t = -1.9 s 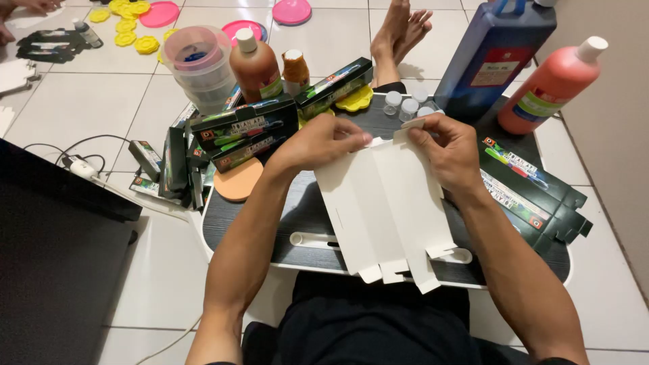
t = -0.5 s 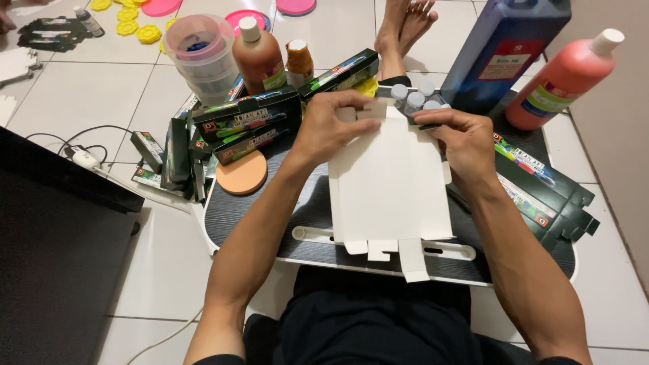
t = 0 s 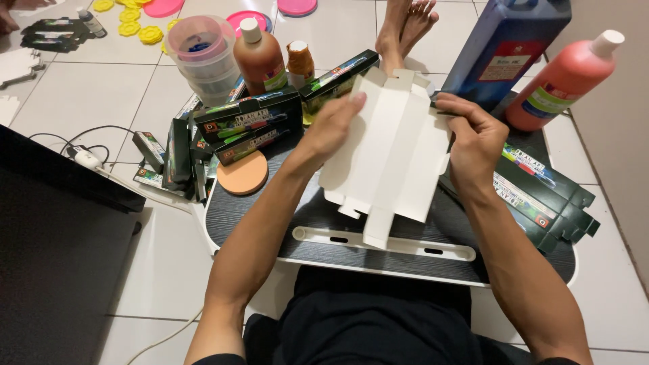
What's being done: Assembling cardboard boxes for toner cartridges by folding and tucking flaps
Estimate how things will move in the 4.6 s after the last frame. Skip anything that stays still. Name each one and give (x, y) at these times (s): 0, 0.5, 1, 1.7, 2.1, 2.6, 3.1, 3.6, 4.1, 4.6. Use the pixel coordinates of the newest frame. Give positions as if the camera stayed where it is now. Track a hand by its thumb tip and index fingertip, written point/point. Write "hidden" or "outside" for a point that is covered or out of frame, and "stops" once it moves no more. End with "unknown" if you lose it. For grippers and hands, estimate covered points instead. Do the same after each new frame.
dark green printed cardboard box with white inside: (387, 152) (397, 143) (399, 160) (403, 156) (402, 173) (407, 179) (404, 177) (417, 185) (417, 190) (426, 193)
left hand: (369, 97)/(385, 104) (391, 129)/(377, 88) (402, 115)/(389, 94) (387, 134)/(380, 112) (392, 137)/(397, 98) (422, 144)/(415, 108) (419, 137)/(416, 103) (418, 137)/(410, 110) (412, 135)/(407, 115) (413, 133)/(412, 113)
right hand: (452, 122)/(438, 101) (412, 133)/(423, 100) (405, 136)/(399, 110) (423, 122)/(440, 102) (422, 127)/(430, 124) (423, 125)/(428, 124) (434, 116)/(443, 94) (420, 124)/(435, 107) (411, 132)/(422, 114) (410, 135)/(413, 118)

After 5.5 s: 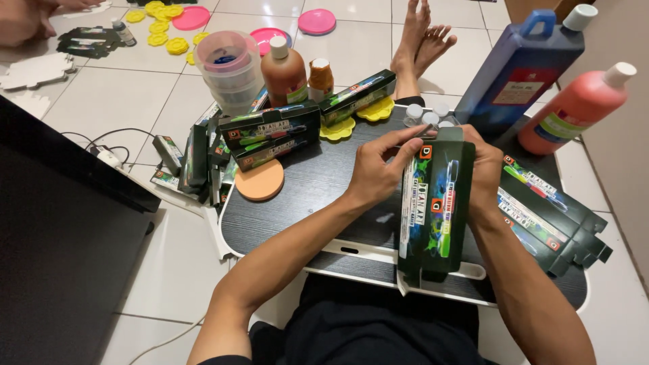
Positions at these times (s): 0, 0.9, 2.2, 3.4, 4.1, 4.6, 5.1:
dark green printed cardboard box with white inside: (434, 206) (442, 179) (412, 122) (407, 120) (425, 112) (378, 130) (373, 133)
left hand: (423, 140)/(426, 124) (422, 143)/(421, 122) (402, 163)/(406, 158) (405, 175)/(414, 169) (413, 187)/(415, 167) (377, 133)/(360, 127) (391, 145)/(368, 134)
right hand: (433, 146)/(432, 144) (459, 135)/(465, 123) (414, 164)/(414, 158) (417, 171)/(417, 166) (419, 166)/(420, 171) (406, 189)/(398, 183) (421, 163)/(414, 142)

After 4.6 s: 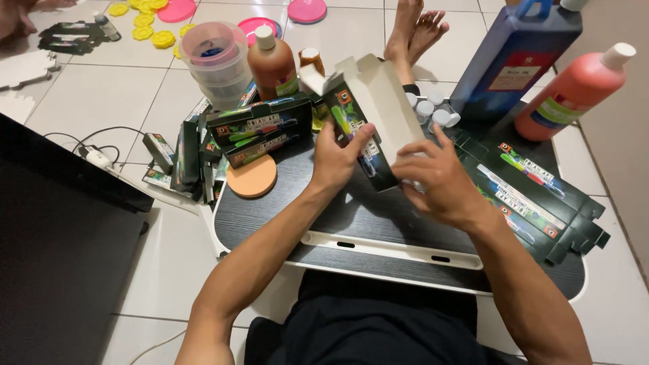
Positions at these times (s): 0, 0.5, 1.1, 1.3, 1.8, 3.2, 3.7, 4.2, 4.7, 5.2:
dark green printed cardboard box with white inside: (371, 122) (366, 125) (399, 145) (403, 143) (400, 133) (392, 147) (390, 150) (398, 146) (396, 146) (401, 156)
left hand: (370, 125)/(353, 119) (385, 137)/(361, 126) (393, 181)/(393, 118) (371, 150)/(397, 137) (382, 161)/(374, 161) (386, 170)/(379, 167) (387, 166)/(379, 163) (396, 163)/(391, 120) (389, 159)/(376, 149) (370, 139)/(366, 125)
right hand: (402, 182)/(393, 176) (416, 155)/(408, 134) (408, 154)/(411, 143) (405, 160)/(407, 149) (396, 172)/(397, 170) (397, 172)/(399, 171) (391, 174)/(393, 173) (399, 154)/(399, 154) (396, 154)/(400, 141) (398, 176)/(401, 143)

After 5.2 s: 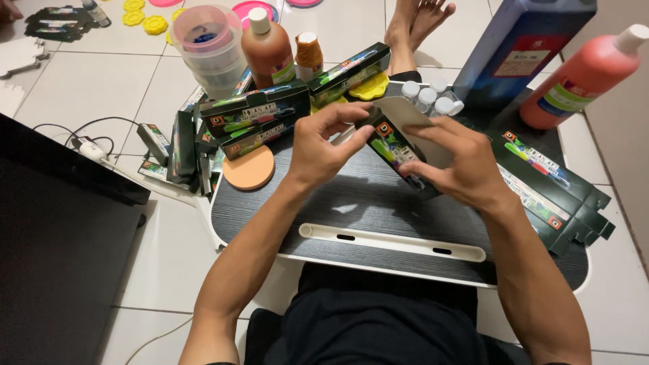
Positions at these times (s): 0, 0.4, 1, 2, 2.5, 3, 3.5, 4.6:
dark green printed cardboard box with white inside: (404, 147) (406, 160) (403, 157) (420, 172) (418, 166) (408, 95) (407, 91) (412, 111)
left hand: (371, 129)/(367, 114) (379, 130)/(384, 120) (378, 123)/(341, 78) (389, 138)/(387, 113) (388, 143)/(387, 124) (351, 108)/(342, 96) (345, 105)/(339, 96) (368, 130)/(357, 119)
right hand: (400, 168)/(404, 134) (392, 166)/(389, 112) (396, 160)/(393, 115) (423, 145)/(410, 108) (419, 138)/(403, 99) (493, 78)/(504, 71) (462, 109)/(472, 77) (456, 121)/(455, 123)

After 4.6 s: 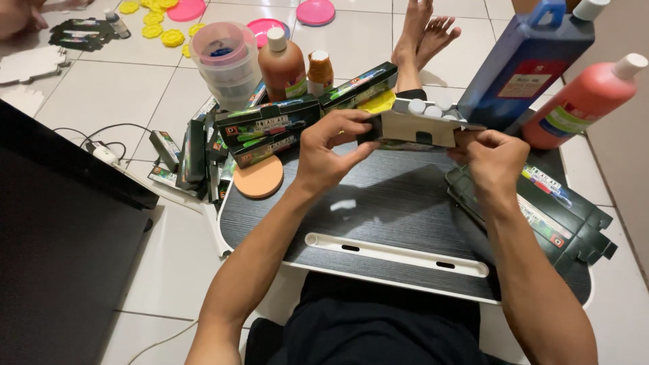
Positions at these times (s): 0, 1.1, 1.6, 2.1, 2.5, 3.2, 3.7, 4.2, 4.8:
dark green printed cardboard box with white inside: (418, 128) (419, 119) (419, 118) (419, 118) (419, 120) (405, 122) (404, 147) (397, 152) (396, 153)
left hand: (376, 144)/(366, 133) (395, 156)/(388, 150) (396, 158)/(394, 160) (399, 162)/(397, 165) (396, 161)/(393, 166) (370, 138)/(344, 99) (361, 141)/(359, 123) (355, 150)/(357, 138) (351, 151)/(352, 136)
right hand: (460, 139)/(459, 140) (403, 163)/(406, 159) (403, 161)/(410, 173) (406, 164)/(408, 172) (404, 162)/(405, 172) (476, 121)/(494, 108) (454, 141)/(452, 131) (441, 158)/(438, 144) (442, 146)/(447, 140)

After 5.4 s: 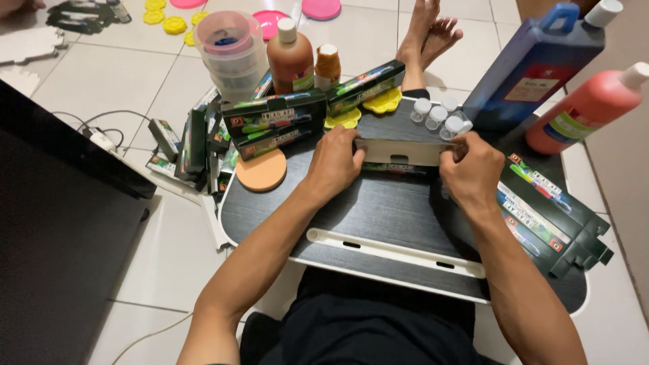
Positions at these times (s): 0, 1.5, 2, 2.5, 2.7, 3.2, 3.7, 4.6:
left hand: (360, 150)/(358, 136) (373, 148)/(366, 136) (374, 150)/(367, 140) (370, 149)/(365, 138) (370, 147)/(365, 137) (370, 147)/(365, 138) (369, 153)/(365, 140) (367, 158)/(364, 142)
right hand: (451, 151)/(453, 143) (455, 160)/(443, 145) (426, 161)/(444, 147) (416, 158)/(428, 155) (419, 155)/(426, 155) (411, 160)/(422, 160) (411, 168)/(417, 163) (447, 159)/(441, 149)

